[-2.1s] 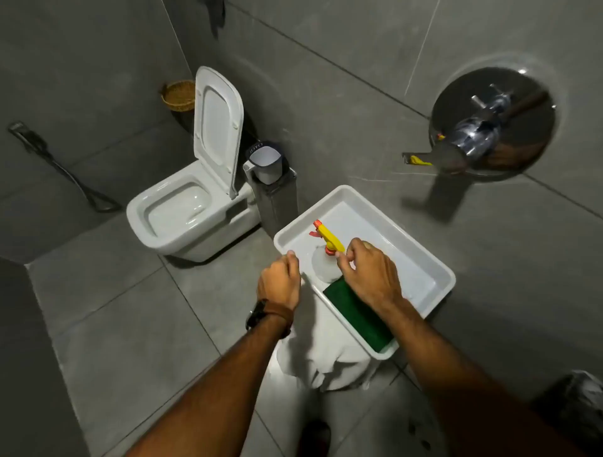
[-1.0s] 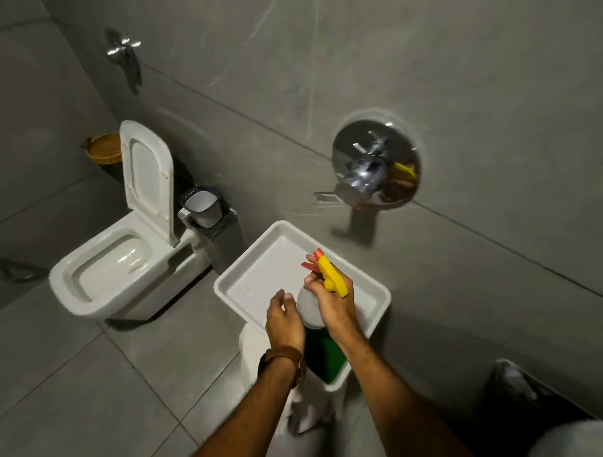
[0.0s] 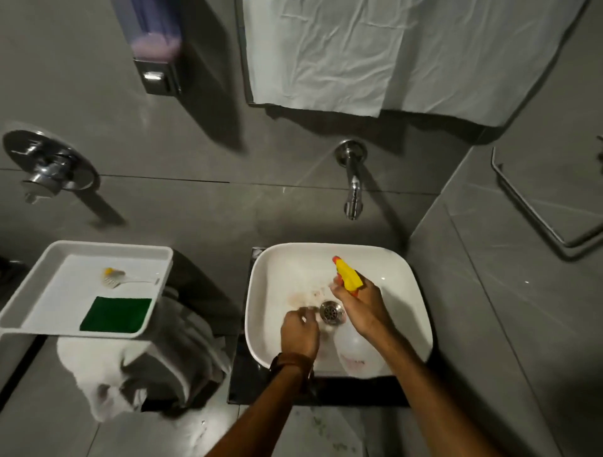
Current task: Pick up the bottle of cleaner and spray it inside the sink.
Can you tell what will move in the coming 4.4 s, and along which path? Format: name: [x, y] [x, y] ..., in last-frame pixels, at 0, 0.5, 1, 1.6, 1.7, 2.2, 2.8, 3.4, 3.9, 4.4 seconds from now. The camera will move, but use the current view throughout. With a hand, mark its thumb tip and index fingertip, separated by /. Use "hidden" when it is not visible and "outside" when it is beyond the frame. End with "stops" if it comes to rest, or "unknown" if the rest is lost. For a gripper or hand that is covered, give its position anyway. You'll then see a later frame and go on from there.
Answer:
spray bottle with yellow nozzle: [356, 325] [372, 393] [369, 370] [409, 362] [410, 372] [419, 419] [426, 418] [408, 338] [386, 342] [360, 386]
left hand: [310, 312]/[319, 314] [253, 309]/[245, 295] [253, 307]/[251, 295] stops
right hand: [332, 285]/[330, 267] [349, 335]/[350, 347] [349, 308]/[345, 316] [390, 302]/[386, 298] [393, 313]/[389, 307] [385, 345]/[380, 339] [398, 346]/[397, 348] [391, 278]/[390, 294] [370, 285]/[368, 297] [327, 323]/[333, 339]

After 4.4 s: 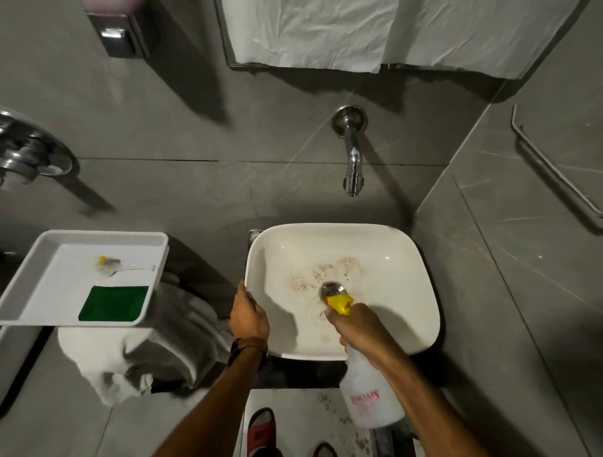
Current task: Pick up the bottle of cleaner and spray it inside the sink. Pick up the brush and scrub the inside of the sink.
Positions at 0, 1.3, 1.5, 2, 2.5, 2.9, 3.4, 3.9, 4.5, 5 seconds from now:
spray bottle with yellow nozzle: [364, 371] [78, 284] [59, 293] [68, 298] stops
white and yellow scrub brush: [118, 268] [118, 268] [118, 268] [118, 268] [115, 267] [127, 262] [221, 247] [363, 307] [358, 276] [360, 287]
left hand: [249, 296]/[248, 281] [49, 328]/[44, 333] [55, 319]/[52, 324] [66, 319]/[62, 321] [64, 319]/[37, 316] [91, 285]/[83, 281] [190, 261]/[184, 252] [251, 294]/[241, 281] stops
right hand: [327, 308]/[334, 324] [15, 274]/[14, 268] outside [50, 298]/[29, 281] [128, 273]/[127, 267] [137, 270]/[137, 265] [233, 258]/[232, 253] [370, 320]/[366, 318] [356, 289]/[356, 290] [356, 297]/[355, 299]

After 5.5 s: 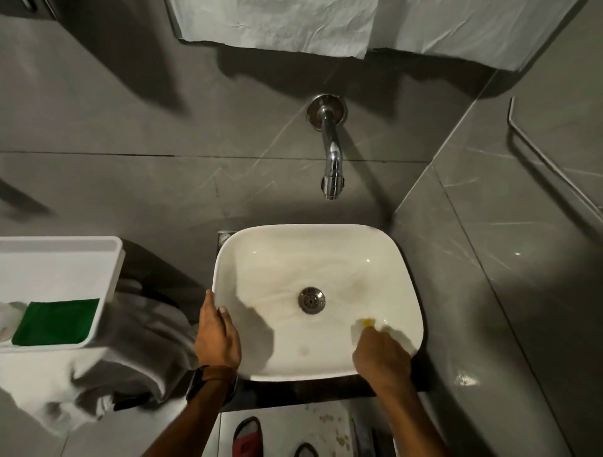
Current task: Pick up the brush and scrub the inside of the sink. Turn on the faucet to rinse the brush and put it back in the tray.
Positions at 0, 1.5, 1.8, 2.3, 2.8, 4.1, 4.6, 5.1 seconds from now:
white and yellow scrub brush: [366, 330] [253, 272] [338, 285] [355, 317] [355, 278] [337, 295] [350, 245] [346, 243]
left hand: [221, 306]/[207, 291] [222, 306]/[208, 291] [221, 308]/[208, 291] [221, 307]/[208, 292] [221, 307]/[208, 292] [274, 225]/[279, 220] [320, 185]/[323, 169] [352, 183]/[332, 194]
right hand: [366, 342]/[365, 339] [263, 298]/[257, 279] [330, 306]/[335, 293] [353, 334]/[349, 333] [344, 299]/[350, 297] [347, 307]/[344, 313] [355, 249]/[354, 265] [354, 248]/[351, 260]

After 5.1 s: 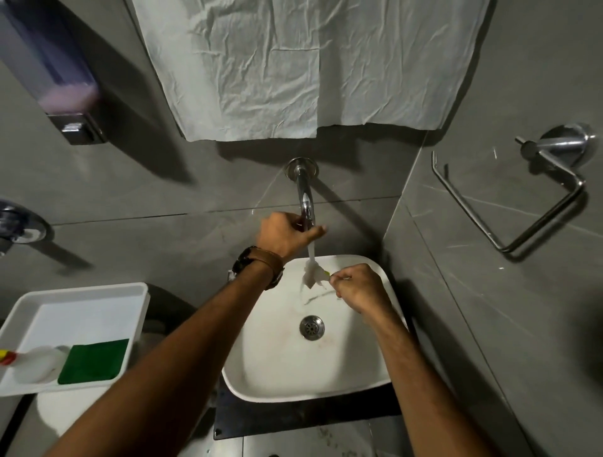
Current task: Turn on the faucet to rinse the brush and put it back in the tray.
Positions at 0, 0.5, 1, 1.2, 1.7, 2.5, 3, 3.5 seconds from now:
white and yellow scrub brush: [321, 274] [325, 260] [319, 261] [324, 313] [327, 254] [335, 325] [265, 302] [89, 307]
left hand: [322, 225]/[308, 235] [318, 231]/[308, 233] [319, 230]/[309, 232] [319, 230]/[306, 234] [314, 228]/[310, 218] [325, 223]/[301, 217] [176, 264]/[189, 266] [7, 338]/[22, 336]
right hand: [332, 277]/[331, 288] [339, 260]/[336, 268] [334, 264]/[333, 275] [334, 310]/[341, 319] [340, 251]/[337, 260] [344, 325]/[342, 324] [276, 301]/[275, 302] [96, 304]/[101, 301]

